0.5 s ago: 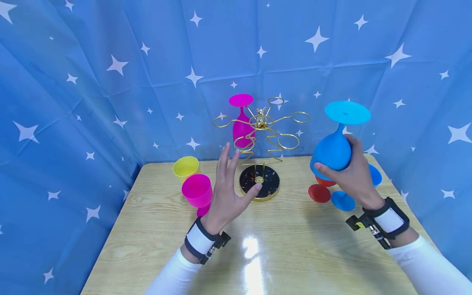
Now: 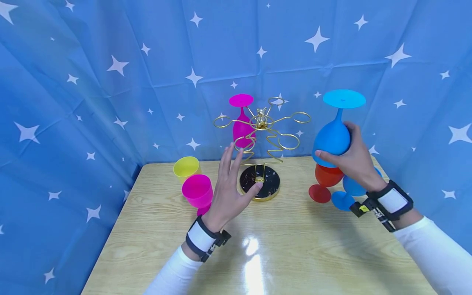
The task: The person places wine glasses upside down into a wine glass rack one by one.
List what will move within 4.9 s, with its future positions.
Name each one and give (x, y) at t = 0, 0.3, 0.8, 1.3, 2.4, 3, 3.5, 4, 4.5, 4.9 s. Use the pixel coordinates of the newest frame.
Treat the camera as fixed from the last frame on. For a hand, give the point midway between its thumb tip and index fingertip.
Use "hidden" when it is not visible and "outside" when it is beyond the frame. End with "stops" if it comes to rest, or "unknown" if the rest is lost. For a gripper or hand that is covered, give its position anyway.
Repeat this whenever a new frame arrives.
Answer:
blue plastic wine glass: (335, 131) (331, 124) (322, 120) (305, 119) (281, 121) (277, 121) stops
right hand: (330, 136) (326, 128) (316, 124) (300, 124) (278, 125) (274, 127) (270, 129) (271, 129) (285, 124) (297, 129)

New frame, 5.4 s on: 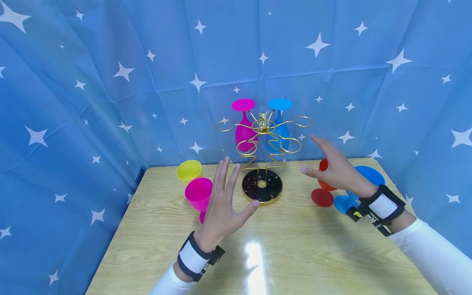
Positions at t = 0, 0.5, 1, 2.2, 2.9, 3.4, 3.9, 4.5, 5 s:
pink plastic wine glass: (201, 198) (201, 198) (201, 198) (201, 198) (201, 198) (204, 198) (203, 197) (202, 200) (211, 202)
left hand: (247, 182) (251, 197) (256, 213) (214, 198) (200, 190) (202, 189) (201, 189) (201, 191) (211, 192)
right hand: (304, 152) (297, 187) (284, 215) (273, 230) (269, 229) (267, 231) (266, 231) (265, 231) (270, 225)

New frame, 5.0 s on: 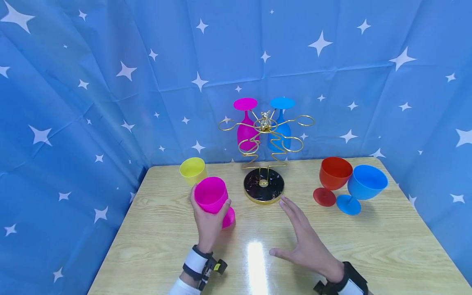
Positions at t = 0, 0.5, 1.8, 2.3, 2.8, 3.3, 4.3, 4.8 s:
pink plastic wine glass: (213, 201) (227, 203) (270, 212) (275, 216) (276, 219) (274, 219) (254, 209) (253, 208)
left hand: (213, 191) (226, 193) (270, 204) (275, 210) (275, 213) (274, 214) (262, 209) (264, 211)
right hand: (272, 224) (275, 219) (277, 210) (275, 211) (273, 214) (275, 210) (274, 206) (273, 206)

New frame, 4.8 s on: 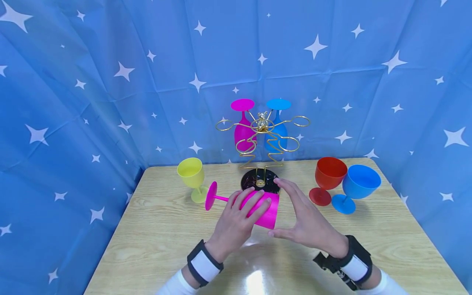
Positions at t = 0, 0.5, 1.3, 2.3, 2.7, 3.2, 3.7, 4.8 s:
pink plastic wine glass: (251, 206) (260, 207) (261, 208) (275, 193) (276, 195) (271, 198) (270, 198) (257, 191)
left hand: (261, 210) (271, 216) (275, 223) (265, 215) (258, 201) (271, 204) (274, 202) (262, 195)

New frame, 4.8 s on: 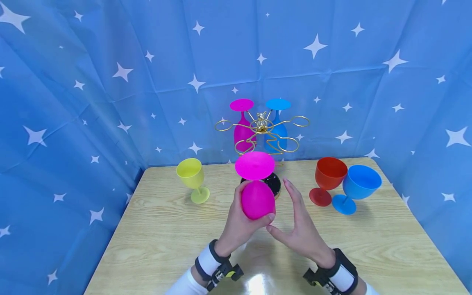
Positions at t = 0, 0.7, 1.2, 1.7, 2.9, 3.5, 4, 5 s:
pink plastic wine glass: (257, 192) (231, 181) (202, 159) (196, 147) (201, 139) (211, 138) (220, 135) (229, 137)
left hand: (261, 196) (235, 183) (209, 164) (200, 150) (205, 142) (214, 140) (223, 138) (232, 141)
right hand: (274, 202) (280, 208) (283, 208) (283, 209) (289, 210) (289, 213) (290, 216) (290, 217)

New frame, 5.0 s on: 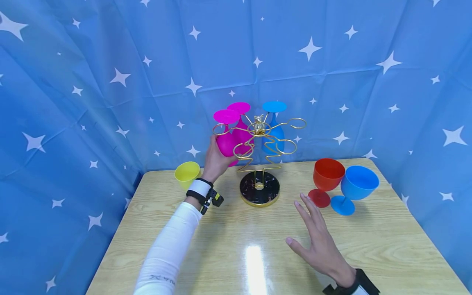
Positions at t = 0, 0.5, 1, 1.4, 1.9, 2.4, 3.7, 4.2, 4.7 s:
pink plastic wine glass: (227, 140) (227, 146) (228, 147) (227, 149) (224, 153) stops
left hand: (230, 144) (229, 149) (230, 151) (229, 153) (226, 155) (224, 155) (253, 216) (258, 221) (259, 224)

